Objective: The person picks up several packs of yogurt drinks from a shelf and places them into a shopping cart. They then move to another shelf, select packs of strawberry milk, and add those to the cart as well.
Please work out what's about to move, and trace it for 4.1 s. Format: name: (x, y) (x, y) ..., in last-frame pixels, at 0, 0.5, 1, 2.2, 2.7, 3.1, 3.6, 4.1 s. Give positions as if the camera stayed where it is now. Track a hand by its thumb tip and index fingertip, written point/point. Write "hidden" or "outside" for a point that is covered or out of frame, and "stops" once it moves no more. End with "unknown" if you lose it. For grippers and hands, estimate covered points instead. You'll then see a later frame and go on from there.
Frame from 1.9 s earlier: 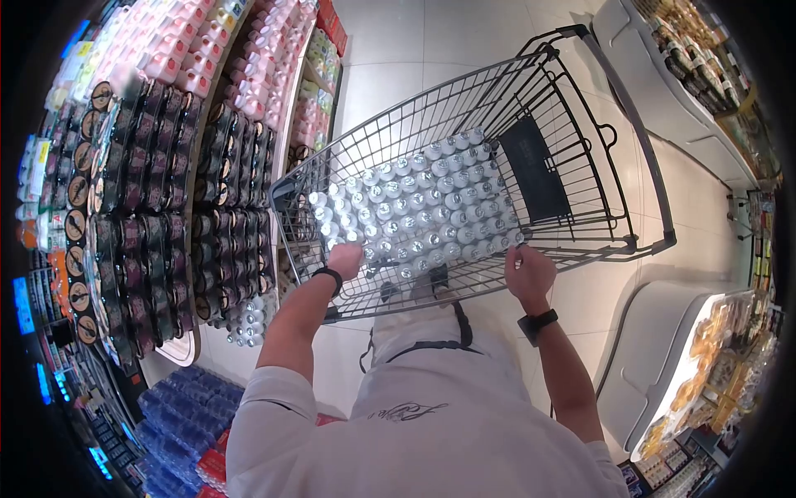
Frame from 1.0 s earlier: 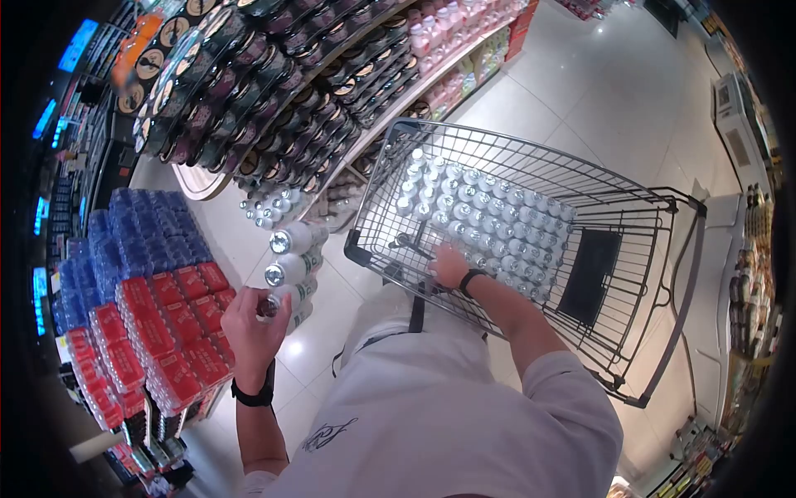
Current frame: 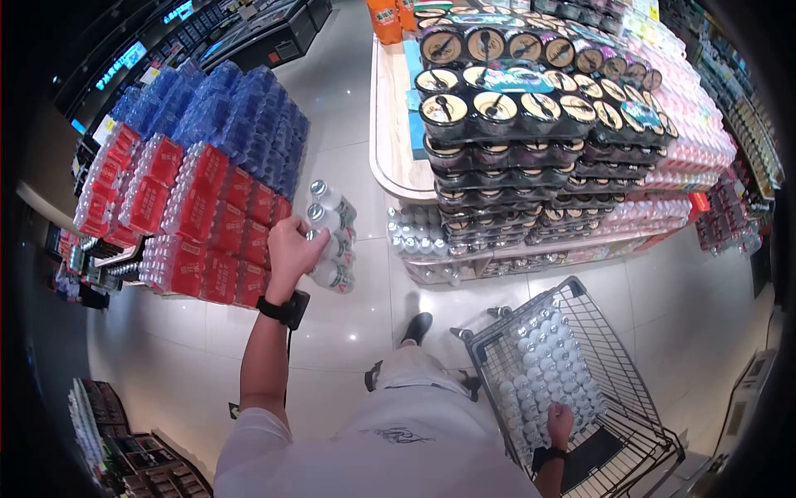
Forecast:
metal shopping cart: (566, 386) (554, 373) (554, 377) (572, 376) (591, 366) (609, 372) (608, 361) (613, 371)
four-pack of white yogurt drink bottles: (331, 237) (369, 97) (411, 94) (417, 105) (409, 91) (401, 91) (332, 120) (334, 215)
left hand: (325, 232)/(304, 238) (368, 82)/(356, 88) (408, 72)/(406, 84) (365, 101)/(389, 107) (420, 100)/(392, 90) (405, 101)/(385, 92) (313, 124)/(313, 129) (292, 200)/(295, 186)
right hand: (551, 406)/(555, 411) (518, 404)/(520, 408) (504, 387)/(506, 393) (516, 402)/(523, 415) (552, 385)/(557, 395) (565, 382)/(574, 385) (577, 361)/(585, 361) (346, 239)/(358, 199)

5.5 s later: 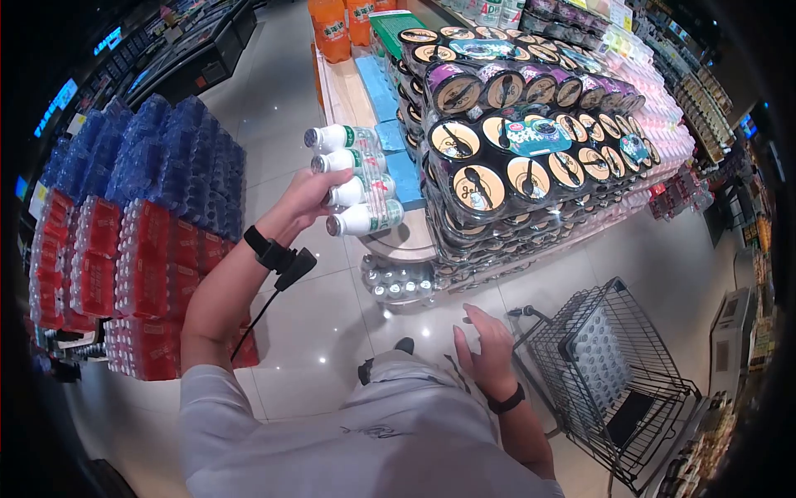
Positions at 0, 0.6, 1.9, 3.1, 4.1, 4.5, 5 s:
metal shopping cart: (607, 371) (607, 371) (607, 371) (649, 369) (677, 310) (680, 294) (681, 277)
four-pack of white yogurt drink bottles: (354, 179) (394, 147) hidden hidden hidden hidden hidden
left hand: (352, 173)/(351, 169) (397, 123)/(394, 135) (272, 261)/(293, 207) (618, 328)/(610, 330) (659, 270)/(653, 270) (664, 270)/(660, 270) (664, 266)/(662, 262)
right hand: (458, 329)/(466, 312) (521, 383)/(526, 379) (584, 415)/(599, 414) (617, 407)/(621, 411) (664, 332)/(667, 341) (672, 327)/(671, 334) (712, 172)/(710, 170)

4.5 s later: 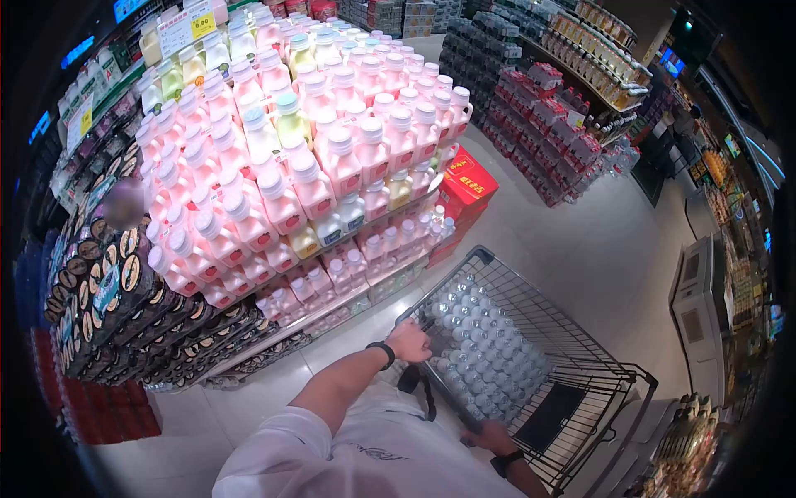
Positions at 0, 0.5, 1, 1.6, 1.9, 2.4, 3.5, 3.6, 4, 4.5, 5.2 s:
metal shopping cart: (512, 364) (502, 343) (491, 329) (491, 331) (511, 353) (511, 353) (511, 353) (511, 353) (514, 357) (513, 364) (529, 348)
pack of pink strawberry milk jugs: (384, 141) (384, 141) (367, 138) (373, 138) (411, 137) (470, 327) (433, 341) (433, 342) (442, 341) stops
left hand: (426, 354)/(421, 352) (409, 355)/(413, 345) (403, 355)/(408, 348) (403, 353)/(409, 349) (402, 351)/(407, 348) (405, 340)/(406, 345) (409, 347)/(411, 346) (410, 346)/(411, 345) (417, 325)/(417, 324) (425, 313)/(413, 304) (442, 293)/(435, 286)
right hand: (460, 438)/(478, 436) (385, 162)/(386, 158) (340, 122)/(351, 113) (359, 118)/(363, 114) (414, 109)/(424, 95) (476, 326)/(486, 321) (433, 350)/(438, 348) (431, 351)/(437, 347) (504, 374)/(508, 371) (514, 415)/(517, 419) (534, 394)/(534, 403)

